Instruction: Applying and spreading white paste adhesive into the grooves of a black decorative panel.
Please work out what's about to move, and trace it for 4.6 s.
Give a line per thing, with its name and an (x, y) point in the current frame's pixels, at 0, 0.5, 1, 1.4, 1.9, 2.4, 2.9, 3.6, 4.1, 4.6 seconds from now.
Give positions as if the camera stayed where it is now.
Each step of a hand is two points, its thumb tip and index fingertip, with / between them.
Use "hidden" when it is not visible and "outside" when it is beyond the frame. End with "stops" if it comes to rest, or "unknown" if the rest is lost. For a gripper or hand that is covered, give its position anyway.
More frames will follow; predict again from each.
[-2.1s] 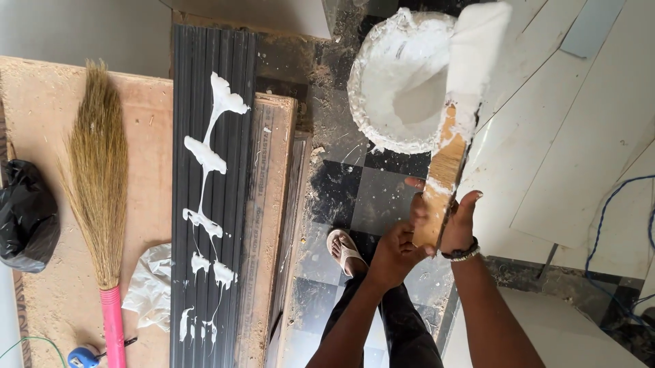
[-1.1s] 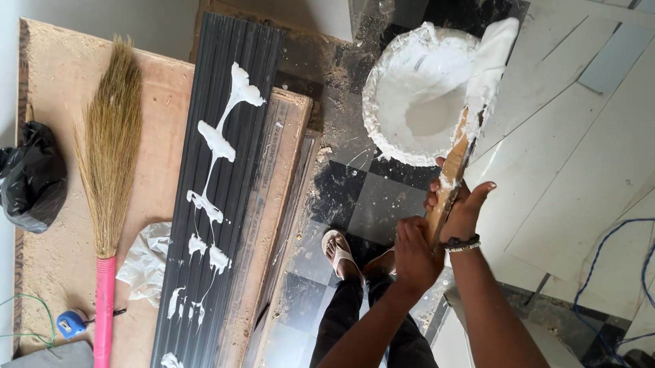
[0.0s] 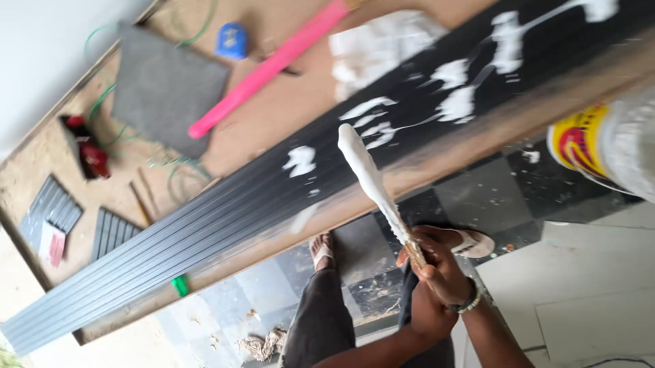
wooden stick coated in white paste: (389, 210) (304, 241) (245, 267) (222, 278) (202, 287) (168, 302) (130, 320) (124, 316) (122, 325) outside
left hand: (456, 298)/(449, 281) (323, 328)/(314, 303) (271, 350)/(266, 322) (231, 363)/(235, 335) outside outside outside outside outside outside
right hand: (431, 271)/(404, 231) (297, 277)/(301, 262) (243, 303)/(249, 285) (207, 324)/(216, 313) (166, 339)/(183, 317) (152, 348)/(166, 327) (129, 355)/(139, 339) (120, 351)/(123, 347) (124, 351)/(112, 362) outside

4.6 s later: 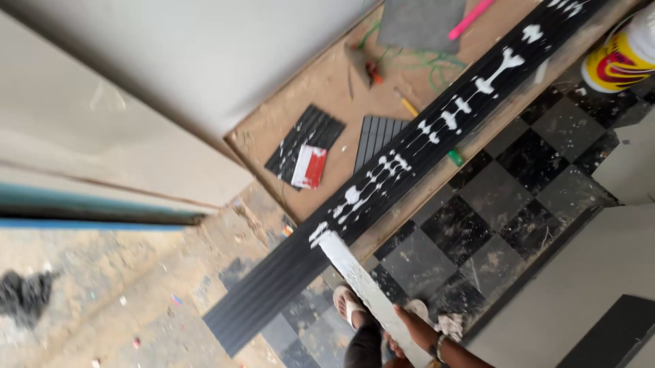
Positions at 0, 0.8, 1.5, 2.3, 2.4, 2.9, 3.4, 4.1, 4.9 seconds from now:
wooden stick coated in white paste: (375, 300) (529, 109) outside outside (652, 63) outside outside outside outside
left hand: (412, 354)/(410, 346) (402, 294)/(392, 295) (529, 107)/(513, 111) outside outside outside outside outside outside
right hand: (398, 300)/(388, 318) (542, 148)/(548, 150) outside outside outside outside outside outside outside

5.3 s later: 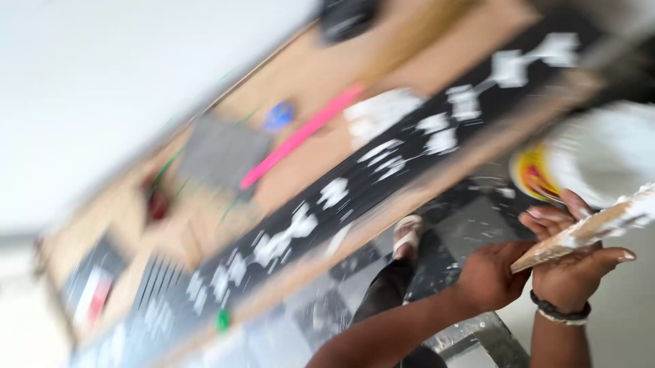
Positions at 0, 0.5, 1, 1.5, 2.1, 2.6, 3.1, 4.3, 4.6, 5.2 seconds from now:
wooden stick coated in white paste: (594, 227) (188, 351) outside outside outside outside outside (217, 344) (251, 346) (289, 305)
left hand: (530, 269)/(527, 249) outside outside outside outside outside outside outside outside outside/(207, 363)
right hand: (626, 261)/(562, 197) outside outside outside outside outside outside outside outside/(290, 361) (308, 361)/(323, 335)

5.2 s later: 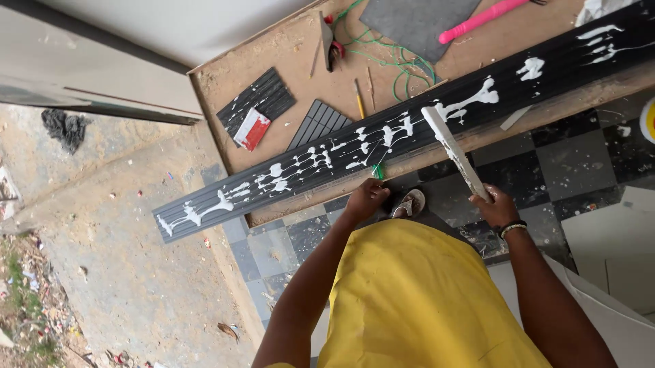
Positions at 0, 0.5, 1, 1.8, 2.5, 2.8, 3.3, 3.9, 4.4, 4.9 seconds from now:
wooden stick coated in white paste: (456, 155) (528, 127) (584, 107) outside outside outside outside outside outside outside
left hand: (388, 191)/(381, 182) (426, 164)/(416, 158) (511, 160)/(496, 157) (580, 128)/(561, 124) outside outside outside outside outside outside
right hand: (470, 198)/(478, 186) (538, 176)/(532, 182) (599, 150)/(592, 152) outside outside outside outside outside outside outside

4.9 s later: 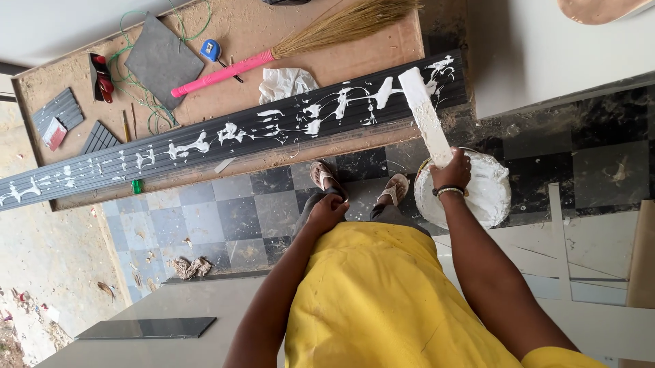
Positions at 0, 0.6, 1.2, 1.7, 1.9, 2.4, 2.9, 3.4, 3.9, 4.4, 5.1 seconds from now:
wooden stick coated in white paste: (426, 118) (458, 142) (413, 157) (359, 136) (355, 148) (354, 147) (354, 143) (452, 221) (485, 205) (478, 214) (430, 242)
left hand: (348, 206)/(340, 201) (348, 205)/(339, 200) (335, 197)/(328, 191) (297, 183)/(295, 182) (273, 175)/(271, 174) (266, 192)/(264, 190) (257, 194)/(252, 189) (288, 197)/(283, 191) (331, 233)/(326, 224) (327, 235)/(321, 226) (223, 251)/(222, 252)
right hand: (430, 168)/(453, 150) (452, 191)/(479, 178) (420, 204)/(441, 188) (371, 188)/(376, 182) (368, 194)/(368, 197) (362, 196)/(364, 194) (358, 191)/(375, 180) (420, 250)/(443, 255) (454, 238)/(478, 240) (446, 254)/(474, 260) (362, 209)/(377, 202)

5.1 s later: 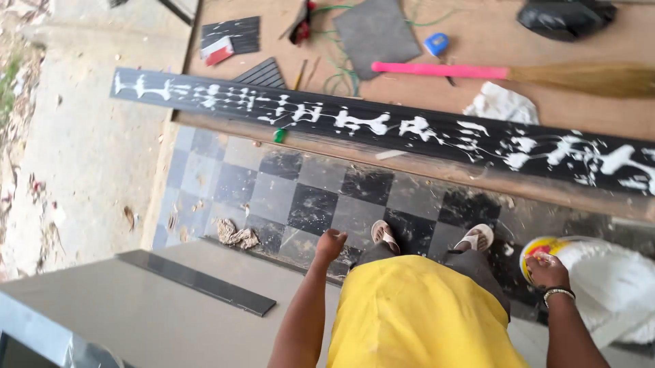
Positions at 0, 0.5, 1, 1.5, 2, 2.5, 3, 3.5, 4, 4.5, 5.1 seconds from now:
red scraper with white paste: (217, 50) (217, 50) (217, 50) (217, 50) (250, 61) (215, 50) (11, 85) outside outside outside outside
left hand: (348, 235)/(338, 234) (308, 241)/(303, 245) (262, 245)/(275, 251) (185, 216)/(185, 221) (144, 184)/(147, 190) (104, 152)/(111, 156) (30, 112)/(43, 112) (3, 117)/(10, 116) outside/(4, 116) outside outside
right hand: (525, 256)/(538, 255) (376, 162)/(376, 159) (266, 119)/(271, 121) (215, 80)/(220, 84) (258, 66)/(263, 74) (225, 52)/(226, 55) (27, 90)/(41, 83) (13, 110)/(21, 101) (37, 102)/(42, 104) (24, 84)/(22, 105) outside

